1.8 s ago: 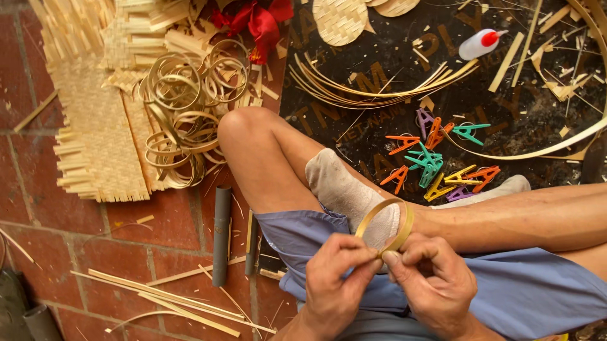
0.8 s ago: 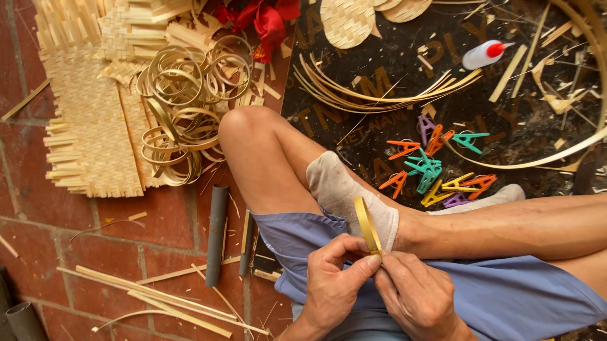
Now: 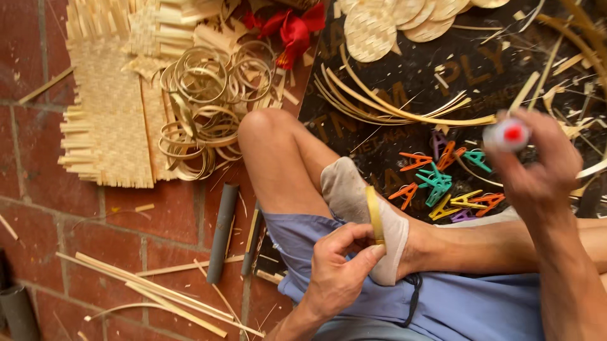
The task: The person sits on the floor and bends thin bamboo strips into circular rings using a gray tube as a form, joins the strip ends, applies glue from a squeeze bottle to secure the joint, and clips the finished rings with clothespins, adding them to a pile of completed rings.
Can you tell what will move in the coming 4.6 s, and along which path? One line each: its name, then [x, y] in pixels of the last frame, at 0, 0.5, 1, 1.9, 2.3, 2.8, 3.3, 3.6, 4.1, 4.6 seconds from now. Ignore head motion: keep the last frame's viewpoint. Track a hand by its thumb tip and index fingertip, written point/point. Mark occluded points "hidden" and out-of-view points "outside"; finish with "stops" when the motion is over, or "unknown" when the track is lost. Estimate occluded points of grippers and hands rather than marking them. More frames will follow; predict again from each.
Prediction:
white glue bottle with red cap: [506, 135] [444, 243] [444, 244] [563, 95] [512, 73] stops
teal clothespin: hidden hidden hidden hidden hidden [443, 188] [400, 246] [402, 259] [393, 253] [393, 249]
orange clothespin: [415, 160] [415, 160] [415, 160] [415, 160] [415, 160] [415, 160] [415, 160] [415, 160] [410, 141] [361, 210]
left hand: [379, 249]/[379, 236] [387, 247]/[387, 229] [389, 245]/[386, 227] [375, 249]/[380, 232] [372, 245]/[377, 228] [377, 240]/[380, 225] [378, 248]/[386, 231] [376, 252]/[383, 234] [370, 243]/[378, 189] [372, 235]/[362, 154]
right hand: [484, 136]/[510, 111] [450, 257]/[447, 228] [472, 264]/[449, 232] [542, 82]/[580, 62] [504, 88]/[557, 46] [463, 208]/[451, 184] [419, 264]/[396, 238] [440, 188]/[433, 169] [400, 154]/[396, 135] [364, 218]/[356, 198]

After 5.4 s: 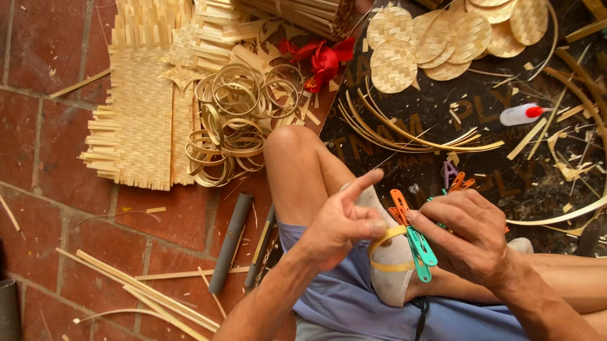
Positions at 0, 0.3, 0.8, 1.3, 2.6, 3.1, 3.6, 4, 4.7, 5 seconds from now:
bamboo ring: [391, 249] [405, 264] [426, 275] [465, 249] hidden hidden hidden hidden hidden hidden
teal clothespin: [420, 252] [436, 268] [445, 276] [464, 223] hidden hidden hidden hidden hidden hidden
orange clothespin: [399, 207] [412, 216] [433, 227] [466, 198] hidden hidden hidden hidden hidden hidden
flexible bamboo strip: [560, 218] [560, 218] [560, 218] [560, 218] [560, 218] outside [547, 218] [434, 250] [398, 267] [398, 268]
left hand: [382, 229]/[382, 179] [392, 246]/[397, 199] [408, 251]/[410, 207] [426, 228]/[430, 216] [420, 202]/[425, 189] [385, 195]/[391, 184] [412, 202]/[421, 193] [324, 204]/[339, 191] [383, 276]/[391, 268] [383, 277]/[388, 271]
right hand: [413, 229]/[412, 212] [424, 252]/[429, 228] [457, 259]/[459, 245] [521, 256]/[503, 240] outside [477, 217]/[485, 215] [570, 285]/[571, 271] [520, 253]/[496, 251] [407, 280]/[408, 277] [411, 279]/[407, 273]

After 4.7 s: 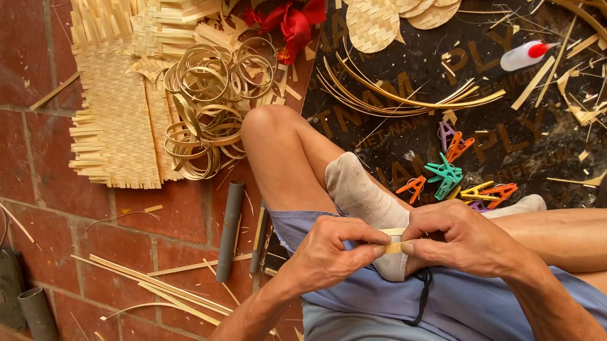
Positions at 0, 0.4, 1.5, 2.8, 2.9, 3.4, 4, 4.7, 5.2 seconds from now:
white glue bottle with red cap: [524, 55] [524, 55] [524, 55] [524, 51] [520, 50] [514, 97] [457, 220] [447, 227] [565, 76]
flexible bamboo strip: [393, 239] [393, 240] [395, 241] [380, 214] [378, 213] [383, 207] [382, 206] [379, 208] [372, 210]
left hand: [379, 249]/[387, 240] [379, 250]/[384, 243] [379, 259]/[381, 254] [383, 237]/[384, 216] [383, 235]/[382, 215] [391, 235]/[390, 215] [394, 234]/[394, 212] [390, 238]/[390, 216] [378, 243]/[379, 228]
right hand: [406, 250]/[408, 246] [410, 249]/[406, 243] [409, 266]/[417, 259] [507, 64]/[546, 27] [506, 58]/[532, 30] [483, 112]/[518, 73] [462, 243]/[443, 206] [471, 249]/[450, 210] [536, 75]/[569, 48]

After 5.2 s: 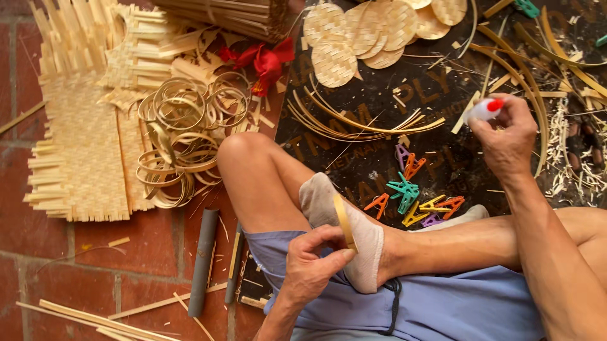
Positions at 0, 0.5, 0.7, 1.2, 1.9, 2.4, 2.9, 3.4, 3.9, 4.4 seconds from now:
flexible bamboo strip: [344, 223] [345, 220] [345, 217] [344, 218] [348, 218] [358, 218] [393, 232] [431, 248] outside outside
teal clothespin: hidden hidden hidden [377, 231] [374, 237] [364, 253] [361, 256] [446, 273] outside outside
orange clothespin: [414, 166] [414, 166] [414, 166] [414, 166] [411, 166] [359, 187] [332, 210] [427, 214] outside hidden
left hand: [352, 254]/[352, 240] [354, 250]/[353, 238] [352, 246]/[353, 233] [352, 249]/[352, 237] [349, 249]/[350, 238] [341, 239]/[349, 185] [340, 235]/[337, 173] [376, 224]/[375, 175] [365, 223]/[376, 197] [192, 213]/[180, 204]
right hand: [463, 108]/[482, 89] [416, 176]/[425, 160] [393, 185]/[404, 166] [393, 233]/[387, 212] [403, 149]/[422, 146] [368, 191]/[366, 174] [338, 217]/[340, 194] [473, 252]/[481, 236] outside outside

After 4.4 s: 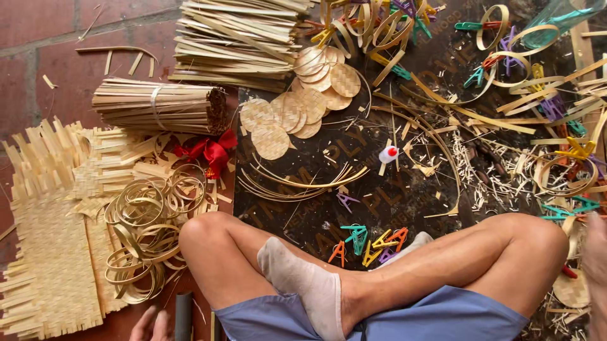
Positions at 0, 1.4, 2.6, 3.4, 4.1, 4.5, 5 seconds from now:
thin gray tube: hidden [211, 303] [306, 239] [304, 268] [335, 336] [306, 279] [317, 300]
small bunch of bamboo strips: hidden hidden [422, 247] [421, 267] [370, 227] [352, 299] [412, 257]
left hand: [166, 297]/[154, 291] [215, 313]/[209, 310] [308, 259]/[309, 229] [314, 282]/[312, 254] [328, 313]/outside [295, 298]/[314, 269] [336, 280]/[343, 275]
right hand: [579, 209]/[586, 214] [399, 155]/[400, 151] [343, 251]/[332, 230] [347, 284]/[328, 262] [348, 331]/[351, 309] [356, 306]/[362, 299] [498, 247]/[497, 261]

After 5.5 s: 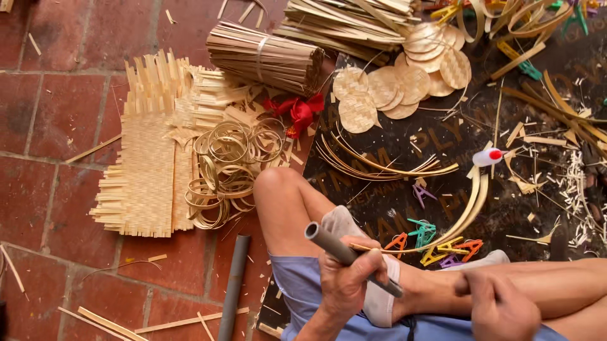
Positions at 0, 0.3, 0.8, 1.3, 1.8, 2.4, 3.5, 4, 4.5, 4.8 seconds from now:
thin gray tube: [353, 259] [376, 260] [374, 263] [404, 255] [404, 263] [403, 262] [400, 336] [346, 275] [314, 259] [317, 252]
small bunch of bamboo strips: [455, 230] [577, 281] [505, 233] [521, 269] [521, 281] [526, 294] [460, 237] [398, 300] [391, 165] [394, 157]
left hand: [379, 258]/[378, 250] [393, 250]/[393, 236] [373, 244]/[390, 247] [403, 277]/[405, 239] [402, 280]/[403, 243] [405, 280]/[404, 245] [397, 307]/outside [329, 252]/[363, 273] [294, 239]/[324, 260] [297, 239]/[329, 260]
right hand: [492, 244]/[479, 226] [464, 264]/[449, 242] [457, 225]/[448, 207] [432, 276]/[423, 254] [428, 284]/[422, 266] [419, 289]/[416, 270] outside/[442, 328] [384, 294]/[403, 290] [326, 110]/[338, 106] [502, 58]/[504, 54]

